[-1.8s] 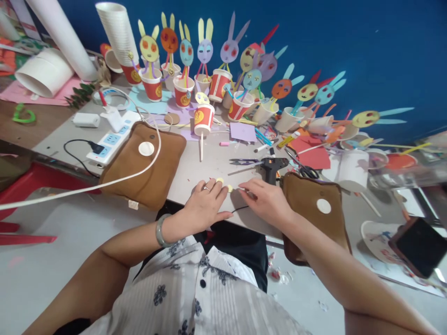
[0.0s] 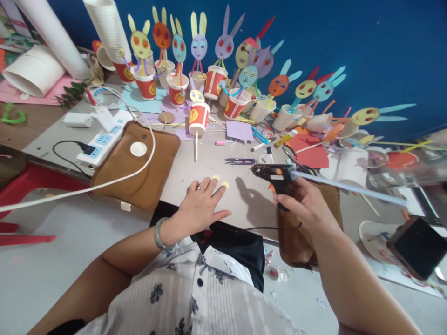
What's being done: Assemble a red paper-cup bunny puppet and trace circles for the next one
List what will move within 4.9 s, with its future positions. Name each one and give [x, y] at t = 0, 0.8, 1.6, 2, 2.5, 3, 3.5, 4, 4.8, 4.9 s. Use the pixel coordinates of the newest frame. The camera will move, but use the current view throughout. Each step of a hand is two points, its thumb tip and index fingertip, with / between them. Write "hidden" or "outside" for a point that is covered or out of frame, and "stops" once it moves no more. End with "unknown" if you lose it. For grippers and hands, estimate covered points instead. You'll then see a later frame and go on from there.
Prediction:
black hot glue gun: [277, 176] [255, 185] [245, 187] [245, 187] [243, 186] [245, 186] [244, 185] [244, 185] [243, 184] [241, 183]
right hand: [273, 193]/[274, 184] [252, 194]/[250, 192] [242, 195]/[237, 189] [242, 195]/[242, 197] [241, 195]/[254, 206] [243, 194]/[252, 205] [242, 195]/[247, 203] stops

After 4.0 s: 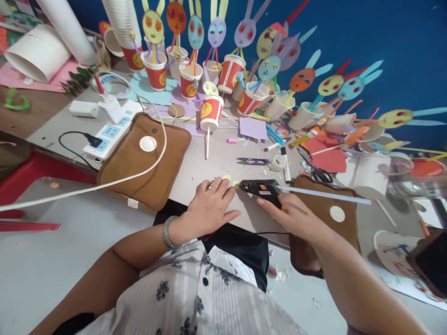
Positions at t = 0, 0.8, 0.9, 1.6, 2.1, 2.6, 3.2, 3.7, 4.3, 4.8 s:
black hot glue gun: [262, 189] [263, 188] [260, 187] [260, 188] [259, 188] [284, 175] [282, 178] [286, 174] stops
small yellow paper circle: [235, 184] [235, 184] [235, 184] [235, 184] [235, 184] [235, 184] [235, 184] [235, 184] [227, 174] [262, 113]
left hand: [238, 210]/[232, 189] [239, 210]/[232, 189] [239, 210]/[232, 188] [239, 210]/[233, 188] [238, 210]/[232, 188] [238, 210]/[233, 188] [237, 210]/[233, 188] [237, 209]/[233, 188] [236, 210]/[229, 191] [254, 133]/[250, 126]
right hand: [255, 198]/[260, 206] [256, 196]/[262, 206] [255, 196]/[260, 204] [256, 197]/[269, 208] [256, 196]/[269, 207] [280, 187]/[282, 183] [275, 183]/[268, 174] [238, 178]/[234, 182] [245, 168]/[243, 172] [267, 121]/[270, 127]

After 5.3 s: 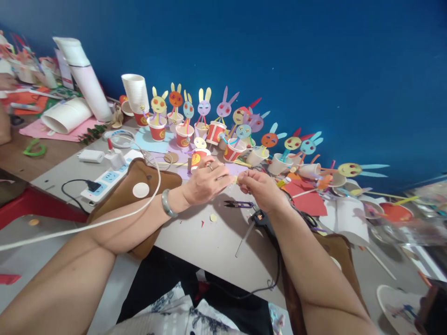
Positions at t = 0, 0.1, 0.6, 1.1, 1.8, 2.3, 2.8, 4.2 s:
red paper-cup bunny puppet with yellow face and purple ears: [200, 159] [200, 159] [200, 159] [200, 159] [201, 157] [200, 156] [217, 159] [225, 174]
small yellow paper circle: [236, 177] [235, 177] [230, 172] [229, 176] [238, 171] [243, 164] [244, 163] [253, 175]
left hand: [229, 177]/[229, 180] [228, 177]/[227, 182] [227, 174]/[224, 173] [228, 178]/[226, 178] [210, 164]/[205, 147] [204, 164]/[198, 147] [224, 170]/[211, 139] [233, 180]/[221, 156]
right hand: [237, 179]/[240, 183] [236, 180]/[239, 184] [237, 176]/[238, 173] [233, 178]/[234, 180] [239, 173]/[242, 176] [243, 169]/[246, 173] [237, 172]/[240, 177] [257, 175]/[258, 181]

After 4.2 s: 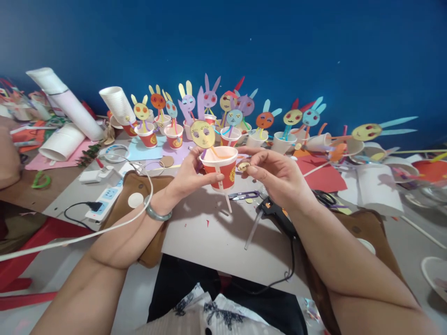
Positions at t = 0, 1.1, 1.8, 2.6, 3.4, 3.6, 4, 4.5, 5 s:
red paper-cup bunny puppet with yellow face and purple ears: [221, 168] [214, 177] [203, 188] [202, 188] [202, 189] [203, 191] [204, 193] [204, 195] [205, 197]
small yellow paper circle: [243, 167] [248, 159] [247, 164] [242, 167] [236, 166] [237, 166] [238, 168] [239, 170] [241, 172]
left hand: [224, 175]/[211, 152] [206, 174]/[222, 167] [195, 170]/[224, 161] [198, 161]/[218, 163] [196, 161]/[215, 165] [195, 163]/[216, 165] [194, 164]/[215, 166] [196, 165]/[217, 168] [196, 167]/[217, 170]
right hand: [245, 166]/[250, 172] [246, 157]/[248, 161] [245, 164]/[252, 169] [244, 165]/[251, 171] [239, 166]/[245, 173] [239, 166]/[247, 172] [237, 169]/[247, 173] [236, 171]/[240, 171] [236, 172]/[240, 174]

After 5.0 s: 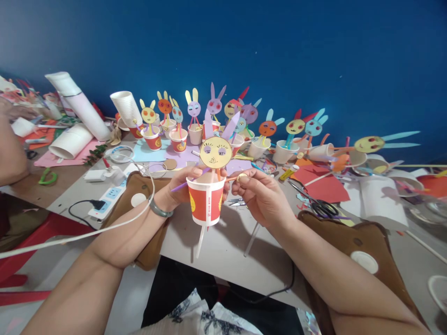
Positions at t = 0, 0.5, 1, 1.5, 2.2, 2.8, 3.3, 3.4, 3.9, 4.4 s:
red paper-cup bunny puppet with yellow face and purple ears: [207, 200] [206, 201] [206, 201] [206, 202] [206, 201] [206, 201] [206, 201] [206, 201] [201, 185] [201, 175]
small yellow paper circle: [242, 178] [241, 180] [240, 179] [241, 181] [241, 181] [240, 182] [240, 181] [240, 182] [230, 162] [224, 157]
left hand: [199, 171]/[219, 175] [200, 173]/[221, 177] [199, 172]/[219, 176] [202, 175]/[221, 179] [200, 174]/[220, 177] [200, 174]/[219, 177] [199, 173]/[221, 177] [200, 173]/[222, 177] [193, 154]/[210, 159] [191, 146]/[209, 150]
right hand: [237, 177]/[242, 179] [236, 178]/[239, 182] [239, 175]/[237, 180] [236, 179]/[238, 185] [240, 177]/[240, 182] [237, 178]/[236, 181] [238, 176]/[236, 179] [237, 178]/[236, 181] [280, 153]/[283, 152] unknown

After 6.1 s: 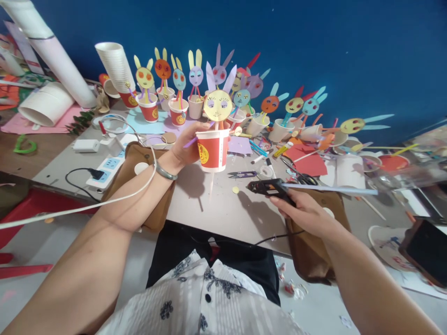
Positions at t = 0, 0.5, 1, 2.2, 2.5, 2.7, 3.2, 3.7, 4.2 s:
black hot glue gun: [269, 190] [257, 190] [256, 190] [257, 186] [259, 185] [259, 184] [256, 188] [261, 183] [262, 185]
red paper-cup bunny puppet with yellow face and purple ears: [213, 149] [214, 150] [214, 150] [215, 152] [216, 152] [217, 154] [223, 164] [229, 167] [233, 173]
small yellow paper circle: [238, 130] [239, 132] [239, 132] [239, 134] [240, 135] [239, 137] [243, 153] [246, 158] hidden
left hand: [207, 122]/[216, 128] [211, 120]/[226, 124] [211, 121]/[226, 126] [214, 124]/[226, 131] [214, 124]/[228, 127] [215, 126]/[228, 128] [226, 139]/[236, 148] [232, 145]/[237, 154] [236, 152]/[244, 159]
right hand: [270, 196]/[277, 203] [258, 196]/[267, 204] [256, 196]/[267, 204] [257, 193]/[264, 203] [257, 191]/[267, 202] [257, 191]/[271, 204] [254, 194]/[270, 210] [259, 189]/[272, 202] [261, 192]/[275, 208]

